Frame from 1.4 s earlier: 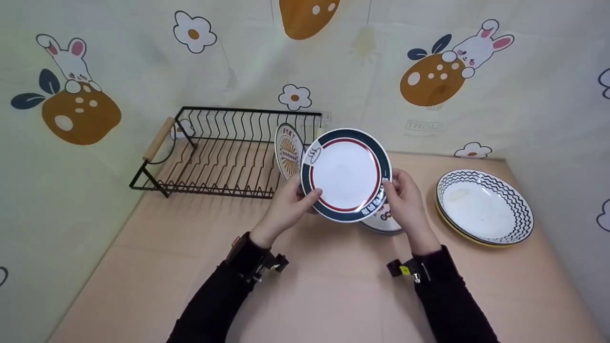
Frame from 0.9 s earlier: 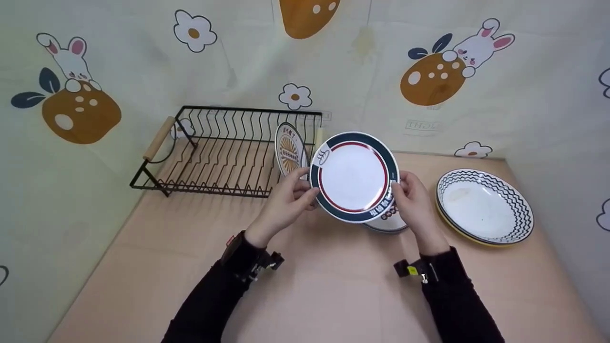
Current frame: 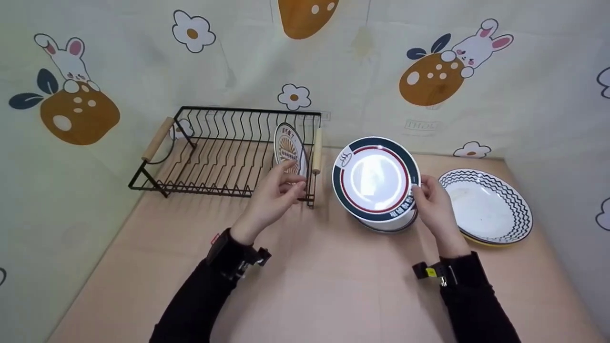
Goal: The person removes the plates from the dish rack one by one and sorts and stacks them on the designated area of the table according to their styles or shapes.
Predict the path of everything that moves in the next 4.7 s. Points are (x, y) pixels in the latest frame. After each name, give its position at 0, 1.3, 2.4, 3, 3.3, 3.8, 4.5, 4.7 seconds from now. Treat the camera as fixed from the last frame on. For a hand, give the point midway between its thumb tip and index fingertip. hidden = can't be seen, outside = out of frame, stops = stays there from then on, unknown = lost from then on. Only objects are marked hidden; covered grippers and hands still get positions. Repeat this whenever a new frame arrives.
plate with dark green rim and red ring: (376, 179) (393, 194) (394, 200) (391, 203) (390, 204) (387, 202) (382, 201) (381, 201)
left hand: (297, 175) (271, 165) (271, 159) (272, 156) (273, 156) stops
right hand: (410, 185) (428, 199) (426, 206) (421, 211) (417, 212) (415, 214) (414, 209) (415, 207)

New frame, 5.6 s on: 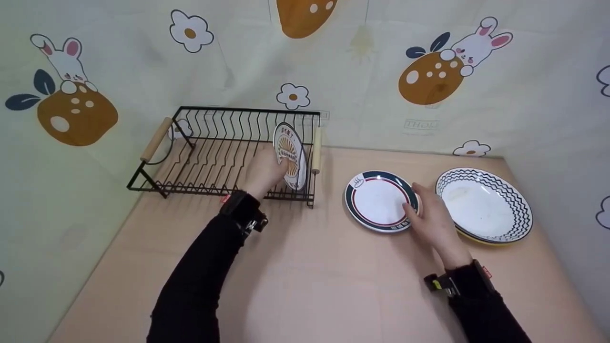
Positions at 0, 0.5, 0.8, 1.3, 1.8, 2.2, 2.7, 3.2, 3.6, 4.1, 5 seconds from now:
white plate with yellow sunburst: (289, 155) (289, 155) (289, 155) (289, 156) (289, 156) (288, 153) (287, 153) (282, 144) (279, 135) (276, 129) (276, 125)
left hand: (276, 158) (275, 160) (275, 159) (277, 159) (279, 161) (278, 159) (277, 157) (270, 152) (261, 143) (256, 140) (255, 137)
right hand: (406, 197) (399, 194) (395, 193) (388, 194) (382, 192) (381, 192) (377, 191) (374, 188) (373, 185) (371, 180) (369, 178)

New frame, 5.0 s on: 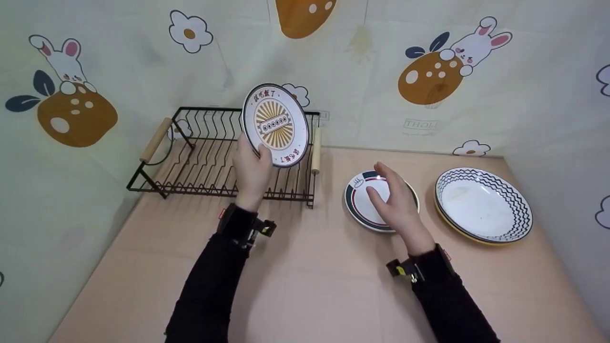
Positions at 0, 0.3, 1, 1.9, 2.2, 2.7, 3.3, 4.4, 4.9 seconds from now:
white plate with yellow sunburst: (275, 125) (281, 126) (302, 137) (326, 153) (334, 157) (340, 162) (344, 162) (353, 168) (365, 171)
left hand: (254, 137) (258, 140) (276, 148) (297, 163) (303, 165) (309, 169) (312, 170) (315, 171) (306, 170)
right hand: (369, 178) (368, 178) (367, 175) (367, 174) (368, 174) (374, 173) (380, 173) (390, 176) (401, 179)

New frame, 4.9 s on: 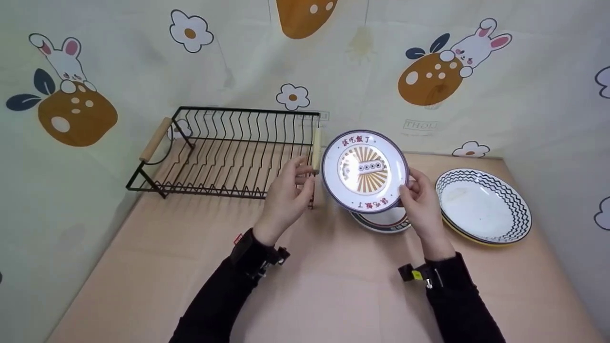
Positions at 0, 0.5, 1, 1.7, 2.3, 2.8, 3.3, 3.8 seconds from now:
white plate with yellow sunburst: (365, 171) (374, 178) (379, 185) (382, 194) (387, 197) (390, 201) (389, 203) hidden
left hand: (306, 170) (297, 171) (294, 175) (292, 180) (281, 181) (275, 181) (264, 180) unknown
right hand: (401, 180) (409, 187) (413, 192) (418, 199) (422, 202) (423, 206) (422, 209) unknown

